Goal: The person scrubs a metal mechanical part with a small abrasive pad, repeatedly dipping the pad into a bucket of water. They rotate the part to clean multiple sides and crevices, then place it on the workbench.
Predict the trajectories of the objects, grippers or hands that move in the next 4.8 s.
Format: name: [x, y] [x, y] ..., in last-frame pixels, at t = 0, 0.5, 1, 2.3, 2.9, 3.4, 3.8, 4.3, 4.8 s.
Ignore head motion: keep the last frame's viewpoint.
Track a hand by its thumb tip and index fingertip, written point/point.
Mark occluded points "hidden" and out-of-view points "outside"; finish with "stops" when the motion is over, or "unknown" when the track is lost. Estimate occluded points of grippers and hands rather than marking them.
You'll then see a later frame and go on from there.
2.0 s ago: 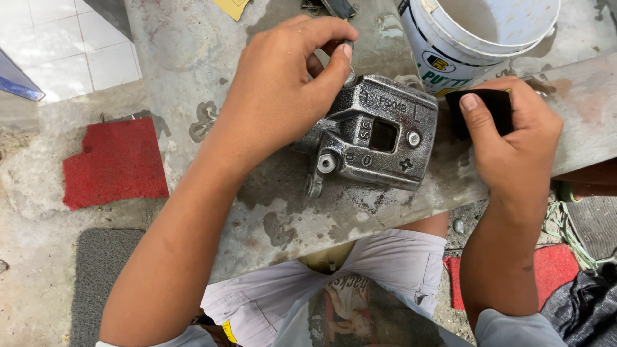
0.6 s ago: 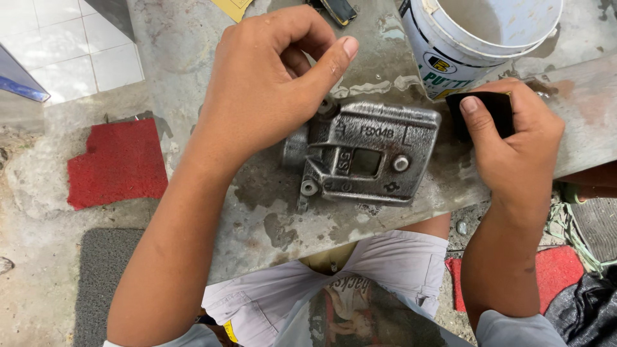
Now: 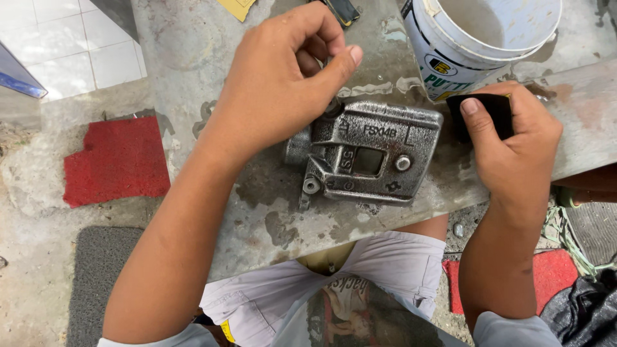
black sandpaper piece with yellow backing: [483, 116] [482, 115] [483, 114] [484, 117] [486, 117] [488, 117] [487, 118] [501, 94] outside
left hand: [355, 58]/[330, 62] [344, 70]/[363, 62] [319, 91]/[336, 86] [307, 105]/[326, 78] [340, 112]/[326, 106] [356, 128]/[326, 112] [333, 106]/[319, 110] [342, 150]/[315, 121] [344, 151]/[316, 123]
right hand: [469, 101]/[476, 101] [468, 101]/[472, 102] [467, 100]/[472, 103] [469, 102]/[472, 104] [471, 104]/[475, 103] [470, 106]/[476, 103] [470, 106]/[475, 102] [498, 78]/[503, 69] outside

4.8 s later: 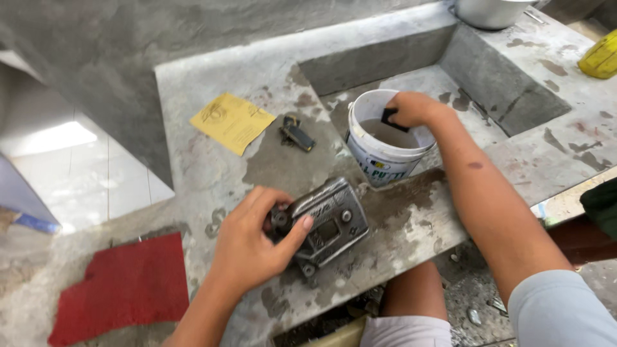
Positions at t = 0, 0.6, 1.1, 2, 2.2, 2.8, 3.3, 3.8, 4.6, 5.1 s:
black sandpaper piece with yellow backing: [394, 119] [383, 128] [383, 126] [385, 136] [382, 130] [392, 143] [386, 132] [384, 127] [397, 147] [395, 147]
right hand: [391, 119]/[390, 116] [383, 129]/[381, 125] [384, 130]/[384, 123] [383, 138]/[382, 134] [383, 132]/[383, 128] [391, 147]/[386, 143] [387, 133]/[386, 120] [383, 124]/[376, 118] [397, 151]/[389, 146] [393, 155]/[386, 148]

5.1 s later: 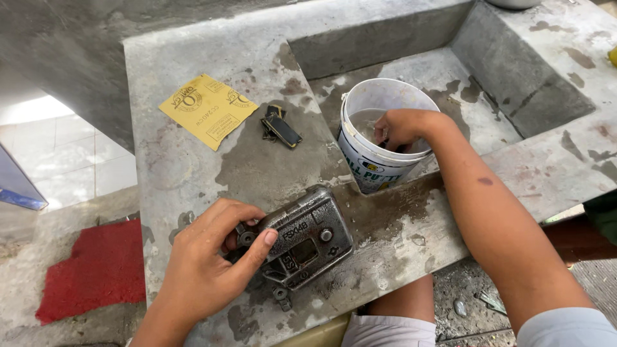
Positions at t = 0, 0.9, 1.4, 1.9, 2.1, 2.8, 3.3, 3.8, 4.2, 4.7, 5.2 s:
black sandpaper piece with yellow backing: [391, 145] [384, 138] [380, 134] [397, 148] [395, 147] [388, 141] [391, 144] [391, 142] [391, 141] [380, 135] [374, 131]
right hand: [388, 154]/[382, 145] [385, 151]/[394, 153] [381, 132]/[381, 129] [388, 152]/[397, 153] [386, 152]/[393, 152] [386, 141]/[386, 136] [400, 139]/[388, 150] [387, 154]/[381, 154] [397, 145]/[385, 148] [378, 143]/[387, 139] [377, 144]/[382, 128]

